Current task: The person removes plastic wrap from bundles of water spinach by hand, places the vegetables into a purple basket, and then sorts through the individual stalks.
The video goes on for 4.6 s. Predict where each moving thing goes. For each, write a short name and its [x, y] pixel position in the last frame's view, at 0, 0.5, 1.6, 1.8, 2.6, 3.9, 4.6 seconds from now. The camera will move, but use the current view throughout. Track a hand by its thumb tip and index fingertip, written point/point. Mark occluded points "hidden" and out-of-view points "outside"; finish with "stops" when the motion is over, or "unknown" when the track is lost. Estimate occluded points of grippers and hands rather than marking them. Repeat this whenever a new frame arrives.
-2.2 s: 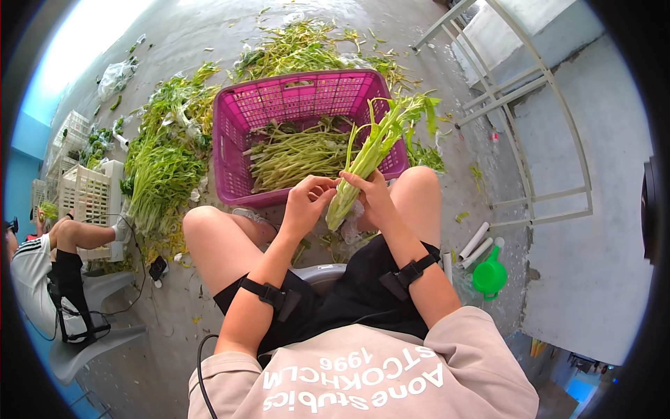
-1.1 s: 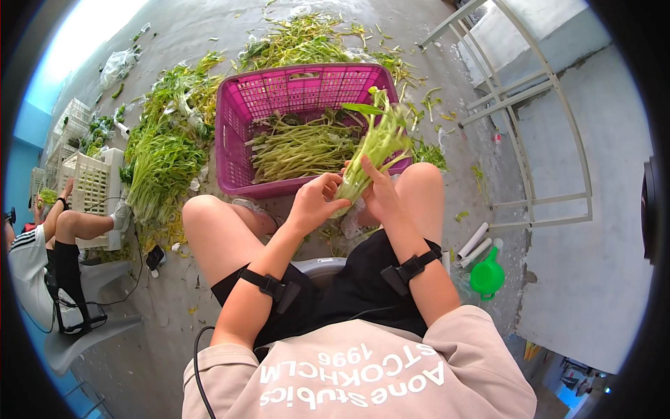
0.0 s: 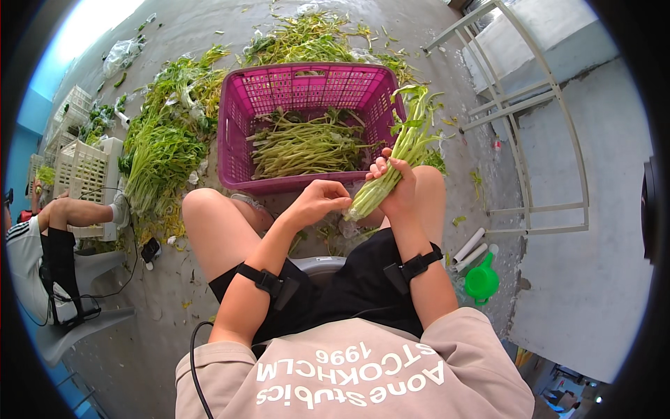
water spinach bundle: [396, 166] [408, 167] [405, 168] [402, 167] [404, 133] hidden hidden
clear plastic wrap: [356, 211] [356, 181] [349, 192] [326, 164] [346, 239] hidden hidden
left hand: [352, 201]/[350, 203] [336, 184]/[337, 185] [333, 199]/[332, 200] [281, 152]/[280, 150] [322, 236]/[319, 234] [324, 225]/[323, 224] [265, 282]/[263, 275]
right hand: [393, 160]/[385, 151] [425, 154]/[422, 147] [415, 151]/[412, 153] [405, 152]/[403, 153] [415, 109]/[409, 113] [465, 192]/[461, 193] [394, 204]/[417, 206]

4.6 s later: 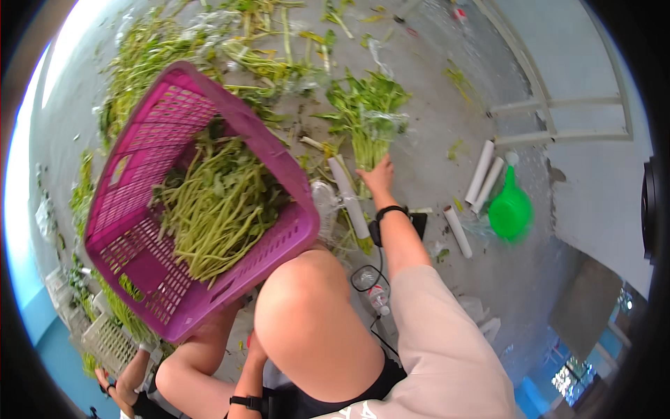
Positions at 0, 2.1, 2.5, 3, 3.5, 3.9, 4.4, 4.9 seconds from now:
water spinach bundle: [378, 124] [163, 288] [169, 306] [168, 314] [172, 325] [172, 326] [156, 338] [153, 343]
leafy water spinach bundle: [358, 122] [168, 215] [202, 195] [197, 201] [201, 200] [198, 208] [183, 224] [177, 232]
clear plastic wrap: hidden [223, 321] [233, 344] [232, 344] [234, 345] [233, 334] [220, 337] [211, 346]
clear plastic wrap: hidden [218, 354] [242, 361] [237, 366] [236, 365] [236, 362] [228, 368] [221, 368]
left hand: [273, 333]/[268, 325] [173, 334]/[170, 327] [202, 342]/[195, 324] [199, 351]/[182, 329] [206, 349]/[192, 326] [199, 343]/[186, 324] [182, 351]/[167, 330] [172, 352]/[160, 334]
right hand: [354, 172]/[386, 154] [214, 321]/[198, 300] [221, 351]/[203, 307] [228, 343]/[200, 306] [216, 330]/[219, 317] [222, 313]/[230, 312] [220, 318]/[233, 317] [222, 339]/[231, 333]

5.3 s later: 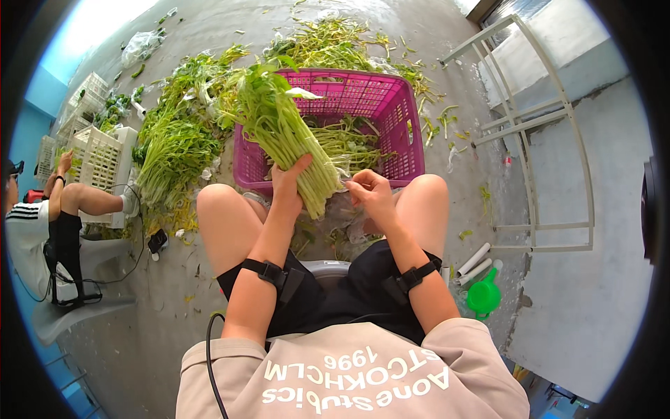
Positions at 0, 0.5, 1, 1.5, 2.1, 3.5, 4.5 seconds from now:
water spinach bundle: [301, 147] [303, 151] [359, 156] [371, 156] [412, 167] [344, 156] hidden
leafy water spinach bundle: [284, 152] [284, 158] [326, 155] [325, 157] [302, 164] [303, 154] [330, 157]
clear plastic wrap: [339, 184] [334, 192] [354, 213] [356, 210] [345, 202] [332, 186] hidden
clear plastic wrap: [314, 207] [310, 214] [325, 226] [318, 229] [301, 241] [306, 228] [343, 224]
left hand: [310, 156]/[307, 145] [306, 158]/[307, 148] [338, 175]/[337, 166] [339, 185]/[339, 173] [312, 216]/[312, 191] [316, 173]/[313, 166] [327, 161]/[339, 170]
right hand: [348, 183]/[351, 184] [345, 190]/[343, 185] [354, 183]/[352, 162] [367, 181]/[362, 156] [426, 159]/[422, 147] [336, 192]/[336, 183] [344, 196]/[343, 185]

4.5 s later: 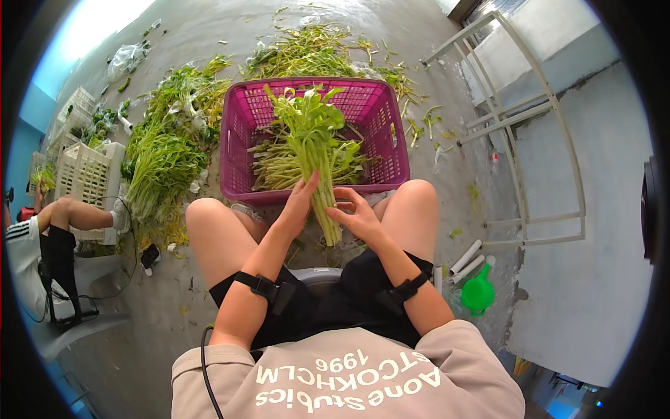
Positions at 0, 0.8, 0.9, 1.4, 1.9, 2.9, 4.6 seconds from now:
leafy water spinach bundle: [315, 166] [300, 159] [302, 160] [281, 163] [269, 170] [289, 160] [268, 169]
clear plastic wrap: [331, 230] [321, 221] [321, 223] [326, 215] [327, 193] [322, 206] [333, 195]
left hand: [311, 170]/[325, 177] [304, 169]/[315, 169] [306, 170]/[316, 170] [280, 163]/[300, 164] [270, 165]/[274, 159] [312, 172]/[309, 168] [280, 169]/[272, 160]
right hand: [330, 203]/[329, 193] [324, 199]/[327, 198] [324, 200]/[327, 199] [322, 213]/[325, 216] [350, 200]/[348, 201] [323, 197]/[327, 193] [344, 195]/[348, 190]

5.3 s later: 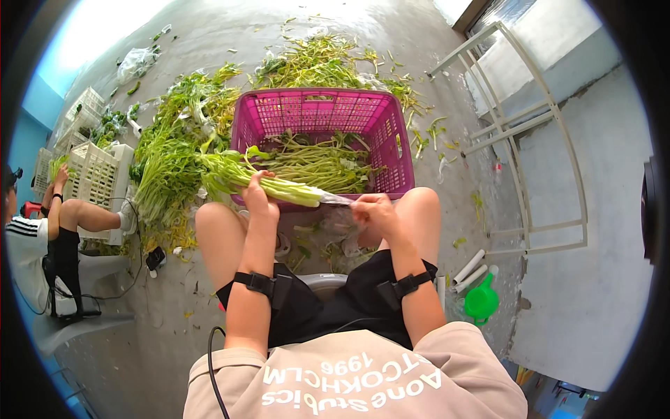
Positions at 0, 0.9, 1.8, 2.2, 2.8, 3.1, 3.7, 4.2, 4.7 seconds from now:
leafy water spinach bundle: [258, 182] [247, 134] [323, 170] [323, 170] hidden hidden hidden hidden hidden
clear plastic wrap: [335, 199] [354, 209] [359, 210] [346, 236] hidden hidden hidden hidden hidden
bunch of loose water spinach stalks: hidden hidden hidden hidden [329, 185] [329, 185] [328, 181] [326, 182] [329, 171]
left hand: [260, 173]/[260, 171] [266, 142]/[260, 138] [358, 212]/[356, 203] [340, 231]/[336, 230] [346, 180]/[344, 180] [306, 206]/[306, 180] [304, 201]/[307, 186] [299, 197]/[303, 179] [296, 184]/[302, 176]
right hand: [350, 203]/[351, 209] [394, 186]/[397, 194] [359, 197]/[360, 202] [384, 189]/[382, 196] [395, 189]/[390, 196] [388, 190]/[383, 197] [382, 189]/[377, 196] [375, 187]/[370, 195] [370, 184]/[365, 190]

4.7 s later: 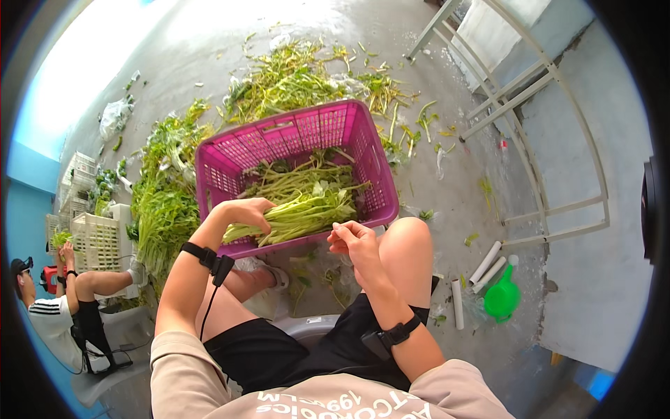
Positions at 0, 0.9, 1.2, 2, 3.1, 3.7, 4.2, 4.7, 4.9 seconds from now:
bunch of loose water spinach stalks: [293, 216] [248, 188] [282, 220] hidden [259, 234] [307, 236] [245, 243] [296, 227] [309, 227]
left hand: [267, 232]/[275, 219] [258, 217]/[251, 189] [282, 173]/[275, 150] unknown
right hand: [337, 224]/[333, 232] [301, 231]/[291, 222] [263, 194]/[252, 172] outside/[202, 5] [303, 241]/[292, 245] [309, 244]/[301, 238] [317, 245]/[309, 231] [294, 259]/[298, 235] [300, 251]/[305, 235]

